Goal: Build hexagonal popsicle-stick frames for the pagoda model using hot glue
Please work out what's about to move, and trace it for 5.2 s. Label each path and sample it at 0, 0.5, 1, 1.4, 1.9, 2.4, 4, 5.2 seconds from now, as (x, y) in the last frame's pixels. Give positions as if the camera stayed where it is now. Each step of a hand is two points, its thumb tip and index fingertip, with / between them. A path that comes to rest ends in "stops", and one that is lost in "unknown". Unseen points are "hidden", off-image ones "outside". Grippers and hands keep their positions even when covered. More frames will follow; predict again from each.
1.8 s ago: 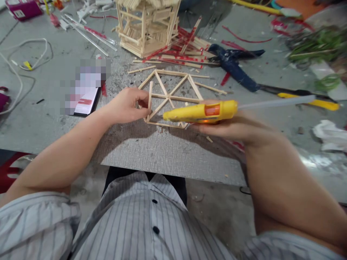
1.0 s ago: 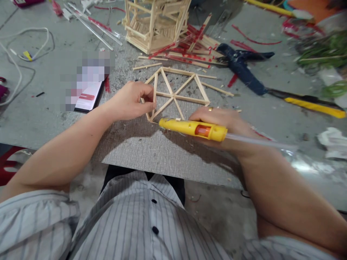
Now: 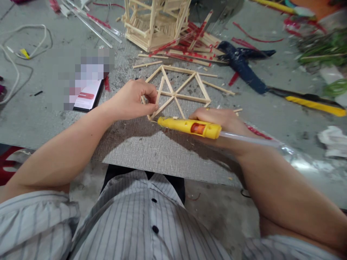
yellow hot glue gun: (191, 128) (195, 126) (298, 74) (273, 71) (268, 76) (263, 80) (249, 105) (252, 107)
short wooden stick: (159, 92) (162, 92) (173, 102) (179, 114) (179, 117) (176, 121) (174, 122) (173, 123)
left hand: (154, 107)/(153, 110) (156, 107)/(155, 109) (162, 111)/(163, 115) (166, 118)/(168, 119) (167, 120)/(168, 119) (166, 121)/(166, 121) (167, 120)/(163, 123) (162, 120)/(159, 126)
right hand: (186, 131)/(188, 128) (187, 131)/(194, 129) (258, 101)/(256, 102) (241, 94)/(240, 95) unknown

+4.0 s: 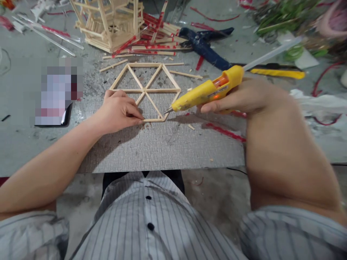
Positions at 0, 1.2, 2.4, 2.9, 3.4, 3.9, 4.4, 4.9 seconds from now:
yellow hot glue gun: (209, 90) (209, 92) (212, 91) (206, 97) stops
right hand: (198, 111)/(196, 106) (196, 116)/(192, 108) (195, 115)/(187, 108) (195, 120)/(182, 111) (194, 120)/(183, 112) stops

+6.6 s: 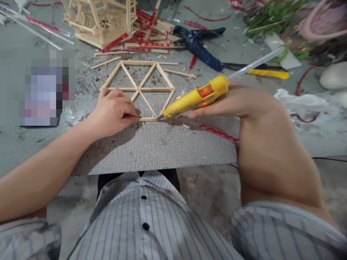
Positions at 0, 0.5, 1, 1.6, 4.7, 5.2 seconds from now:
yellow hot glue gun: (196, 97) (198, 95) (198, 95) (198, 94) (150, 109) (156, 101)
short wooden stick: (144, 119) (144, 120) (144, 119) (137, 121) stops
left hand: (139, 116)/(134, 122) (139, 117)/(134, 123) (140, 116)/(134, 123) (138, 111)/(134, 116) (111, 95)/(115, 96) (114, 98)/(119, 102)
right hand: (185, 119)/(177, 111) (188, 116)/(177, 109) (188, 116)/(177, 109) (188, 116)/(179, 109) (136, 131)/(151, 117) unknown

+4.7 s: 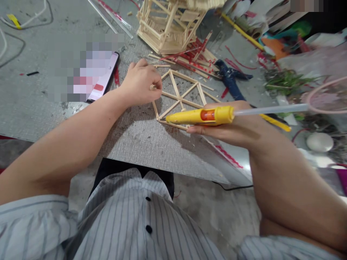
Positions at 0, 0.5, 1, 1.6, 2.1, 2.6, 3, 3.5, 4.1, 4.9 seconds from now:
yellow hot glue gun: (201, 116) (207, 111) (212, 105) (236, 88) (280, 68) (291, 73) (294, 77) (296, 79) (287, 81) (291, 83)
thin wooden stick: hidden hidden hidden hidden hidden hidden hidden (184, 86) (201, 103) (185, 104)
red and clear plastic wrapper: hidden hidden hidden hidden hidden hidden hidden (188, 60) (182, 74) (182, 74)
left hand: (155, 90)/(157, 93) (159, 94)/(159, 99) (157, 93)/(156, 98) (167, 108)/(158, 111) (172, 110)/(169, 112) (151, 61)/(151, 67) (144, 67)/(147, 60) (179, 97)/(183, 97) (203, 101)/(199, 105) (191, 114)/(188, 115)

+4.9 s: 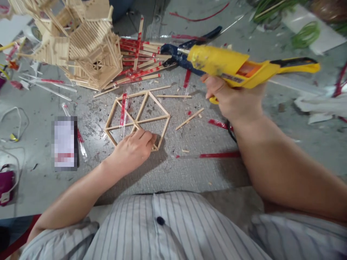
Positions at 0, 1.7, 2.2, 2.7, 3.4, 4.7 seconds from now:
yellow hot glue gun: (230, 67) (236, 75) (211, 154) (203, 155) (201, 155) (209, 151)
thin wooden stick: (142, 133) (147, 134) (147, 135) (152, 139) stops
right hand: (204, 78)/(209, 83) (207, 106)/(211, 92) (199, 163)/(205, 156) (192, 162)/(200, 159) (189, 161)/(203, 159) (192, 158)/(205, 156)

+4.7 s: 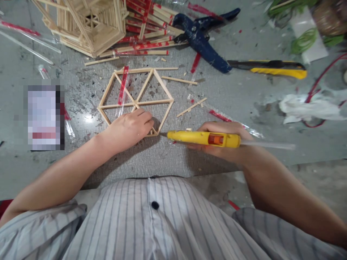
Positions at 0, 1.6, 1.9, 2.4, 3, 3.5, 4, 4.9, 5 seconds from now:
yellow hot glue gun: (205, 139) hidden (221, 122) (183, 94) (174, 96) (171, 97) (177, 90) (167, 90) (165, 94)
hexagonal stick frame: (136, 103) (136, 103) (136, 103) (136, 103) (136, 103) (136, 103) (136, 103) (132, 111) (130, 113)
thin wooden stick: (149, 123) (148, 120) (146, 120) (146, 122) (146, 122) (146, 122) (146, 122) (138, 128) (135, 131)
left hand: (143, 125)/(147, 126) (146, 126)/(147, 127) (146, 128)/(150, 124) (155, 137)/(147, 120) (151, 133)/(147, 125) (148, 132)/(146, 121) (140, 124)/(142, 120) (140, 128)/(128, 134) (140, 127)/(127, 134)

